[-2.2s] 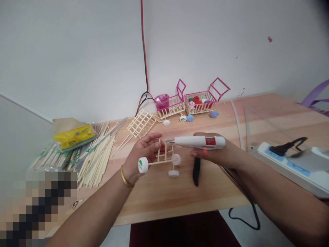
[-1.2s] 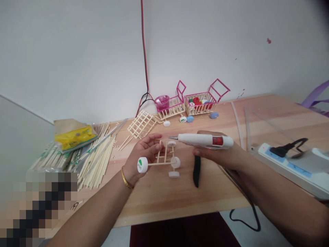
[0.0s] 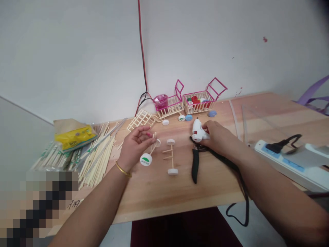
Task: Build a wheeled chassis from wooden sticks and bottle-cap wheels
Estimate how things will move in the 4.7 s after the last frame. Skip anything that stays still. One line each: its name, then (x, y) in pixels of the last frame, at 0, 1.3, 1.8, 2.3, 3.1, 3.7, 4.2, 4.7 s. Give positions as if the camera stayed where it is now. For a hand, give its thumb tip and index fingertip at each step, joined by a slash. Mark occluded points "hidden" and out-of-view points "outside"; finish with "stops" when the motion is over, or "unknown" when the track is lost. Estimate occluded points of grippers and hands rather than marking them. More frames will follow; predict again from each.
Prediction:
white hot glue gun: (198, 132) (204, 137) stops
stick axle with bottle-cap wheels: (152, 151) (157, 153) (157, 154) stops
left hand: (156, 141)/(150, 129) (163, 153)/(162, 136) (165, 154)/(166, 140) (166, 154)/(167, 143) stops
right hand: (197, 138)/(202, 129) (177, 151)/(177, 152) (172, 155)/(174, 152) (172, 155)/(173, 150) (172, 156)/(173, 150) (173, 156)/(167, 147) stops

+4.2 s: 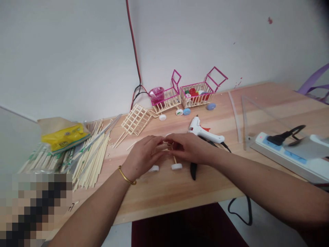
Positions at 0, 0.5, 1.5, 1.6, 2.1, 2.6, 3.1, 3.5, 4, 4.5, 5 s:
left hand: (166, 152)/(166, 141) (165, 152)/(166, 141) (165, 152)/(163, 152) (164, 152)/(162, 152) (164, 152)/(163, 153) (165, 152)/(163, 153) (164, 152)/(162, 153) (165, 152)/(163, 152) (165, 152)/(163, 152) (157, 141)/(159, 142) (162, 152)/(162, 144)
right hand: (171, 152)/(164, 144) (170, 154)/(165, 145) (169, 152)/(168, 147) (169, 152)/(167, 146) (169, 152)/(168, 146) (169, 152)/(166, 143) (168, 153)/(166, 134) (168, 153)/(167, 137) (168, 154)/(166, 139) stops

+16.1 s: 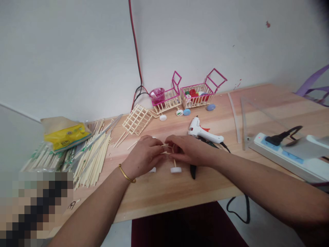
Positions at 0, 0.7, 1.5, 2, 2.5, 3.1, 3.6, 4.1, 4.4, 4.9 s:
left hand: (165, 155)/(169, 151) (167, 156)/(167, 154) (166, 155)/(167, 155) (167, 156)/(167, 155) (159, 144)/(159, 145) (157, 141)/(156, 143) (165, 154)/(164, 148) (165, 154)/(165, 152) stops
right hand: (170, 156)/(166, 147) (170, 156)/(167, 147) (169, 157)/(168, 150) (169, 157)/(168, 151) (172, 157)/(167, 144) (173, 142)/(174, 143) (171, 154)/(168, 146) stops

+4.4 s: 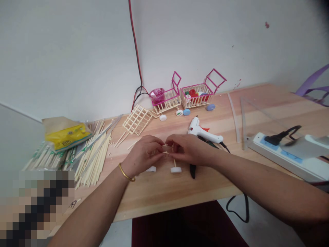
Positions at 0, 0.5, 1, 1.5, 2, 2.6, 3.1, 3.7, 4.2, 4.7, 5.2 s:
left hand: (165, 153)/(166, 152) (166, 154)/(165, 155) (166, 153)/(167, 153) (166, 153)/(166, 153) (165, 154)/(166, 154) (168, 157)/(166, 152) (164, 149)/(160, 150) (163, 148)/(160, 150) (161, 145)/(158, 149) (145, 132)/(148, 138) (147, 132)/(150, 139)
right hand: (169, 155)/(167, 147) (170, 154)/(168, 146) (169, 155)/(170, 150) (170, 154)/(170, 149) (170, 149)/(170, 147) (170, 150)/(170, 147) (170, 148)/(170, 146) (171, 147)/(173, 148) (171, 142)/(175, 147) (182, 129)/(184, 136) (179, 130)/(183, 135)

